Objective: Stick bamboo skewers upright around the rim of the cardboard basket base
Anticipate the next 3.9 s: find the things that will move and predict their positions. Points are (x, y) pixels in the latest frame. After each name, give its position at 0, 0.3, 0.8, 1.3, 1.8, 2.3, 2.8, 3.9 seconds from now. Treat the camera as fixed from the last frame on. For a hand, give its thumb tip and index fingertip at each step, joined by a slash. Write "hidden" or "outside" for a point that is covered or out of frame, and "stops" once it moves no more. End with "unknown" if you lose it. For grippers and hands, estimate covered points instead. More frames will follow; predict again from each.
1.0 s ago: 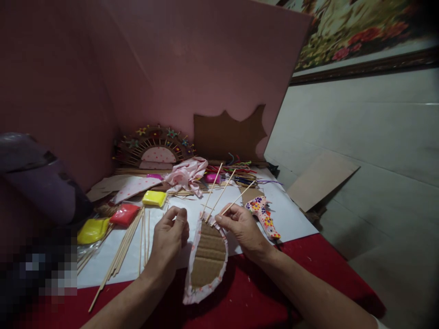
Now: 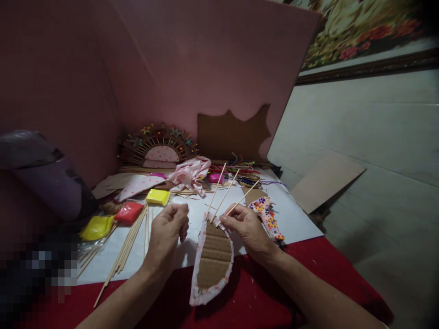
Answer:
left hand: (189, 205)/(187, 214) (212, 214)/(212, 216) (147, 184)/(137, 202) (175, 195)/(172, 189) (191, 202)/(191, 214) (172, 195)/(169, 210) (186, 213)/(181, 198) (188, 205)/(181, 210)

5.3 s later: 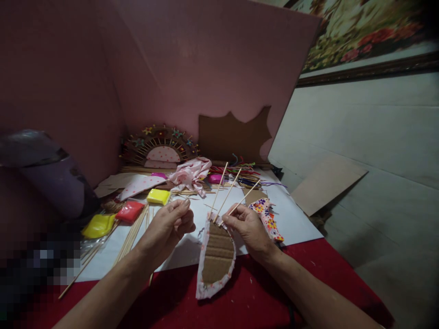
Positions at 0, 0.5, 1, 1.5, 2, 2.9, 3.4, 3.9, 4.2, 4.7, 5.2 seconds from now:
fabric-edged semicircular cardboard base with skewers: (217, 254) (217, 254) (218, 253) (217, 253) (218, 252) (218, 251) (217, 252) (214, 258) (214, 261) stops
left hand: (193, 202)/(184, 216) (191, 202)/(184, 213) (194, 210)/(193, 214) (187, 204)/(192, 208) (195, 209)/(193, 214) (160, 188)/(159, 185) (201, 208)/(205, 208) (221, 232)/(220, 218) (220, 234)/(219, 220) (219, 230)/(216, 227) (220, 228)/(215, 228)

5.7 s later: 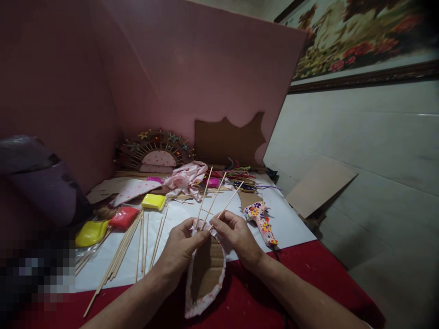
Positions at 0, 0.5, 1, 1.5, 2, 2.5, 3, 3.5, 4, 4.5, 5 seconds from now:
right hand: (213, 219)/(215, 226) (211, 224)/(214, 227) (211, 225)/(215, 227) (212, 222)/(214, 226) (209, 226)/(212, 230) (208, 225)/(212, 229) (209, 226)/(213, 230) (209, 226)/(212, 230) (208, 228)/(212, 230) (208, 225)/(213, 228) (219, 213)/(214, 225)

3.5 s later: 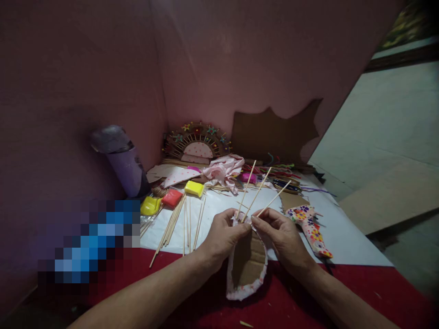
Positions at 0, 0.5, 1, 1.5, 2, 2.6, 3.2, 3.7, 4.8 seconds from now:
fabric-edged semicircular cardboard base with skewers: (248, 256) (247, 256) (248, 256) (250, 254) (247, 253) (247, 251) (247, 246) (242, 243) (242, 243)
left hand: (257, 224)/(252, 224) (255, 225)/(252, 224) (254, 223)/(251, 222) (258, 220)/(256, 218) (250, 219)/(248, 218) (251, 217)/(246, 215) (250, 211)/(244, 209) (241, 208)/(242, 212) (242, 206)/(241, 214)
right hand: (254, 217)/(254, 221) (252, 218)/(255, 222) (253, 216)/(256, 219) (265, 205)/(257, 217) (272, 207)/(267, 220) (268, 207)/(267, 222) (268, 210)/(263, 225) (249, 228)/(253, 228) (248, 228)/(252, 229)

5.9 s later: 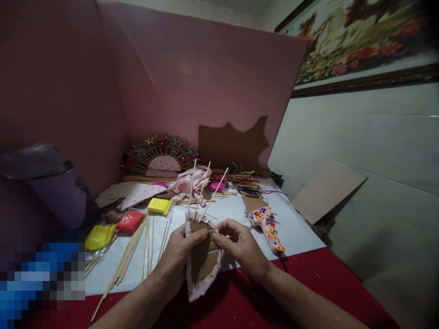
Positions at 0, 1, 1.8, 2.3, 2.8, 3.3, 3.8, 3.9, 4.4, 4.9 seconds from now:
floral-patterned hot glue gun: (267, 225) (266, 208) (238, 229) (237, 231) (242, 230) stops
right hand: (212, 233)/(212, 235) (260, 223)/(253, 230) (233, 247)/(245, 267) (234, 247)/(248, 265) (238, 248)/(256, 266) (237, 244)/(255, 262) stops

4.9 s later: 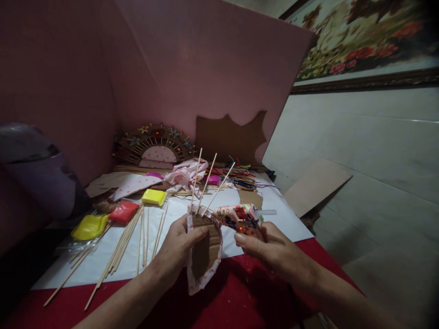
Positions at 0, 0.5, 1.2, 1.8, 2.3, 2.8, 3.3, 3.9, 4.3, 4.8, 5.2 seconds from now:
fabric-edged semicircular cardboard base with skewers: (204, 249) (204, 248) (204, 248) (204, 248) (201, 247) (204, 255) (208, 294) (191, 259) (194, 248) (201, 256) (203, 255)
floral-patterned hot glue gun: (242, 218) (245, 220) (237, 226) (247, 226) (268, 195) (251, 211) (249, 218) stops
short bamboo skewer: hidden hidden hidden hidden hidden hidden hidden hidden (251, 184) (236, 202) (235, 203)
left hand: (210, 229)/(215, 221) (210, 229)/(214, 219) (210, 229)/(214, 221) (210, 227)/(212, 222) (206, 227)/(207, 221) (209, 235)/(213, 231) (218, 291)/(232, 268) (196, 235)/(202, 224) (202, 225)/(201, 221) (210, 233)/(215, 226) (212, 233)/(217, 227)
right hand: (236, 233)/(252, 249) (238, 237)/(257, 252) (234, 241)/(244, 258) (239, 242)/(257, 258) (260, 210)/(260, 217) (251, 210)/(253, 205) (160, 233)/(161, 241) (178, 175)/(176, 174) (252, 175)/(249, 183) (232, 201)/(234, 204) (230, 202)/(233, 206)

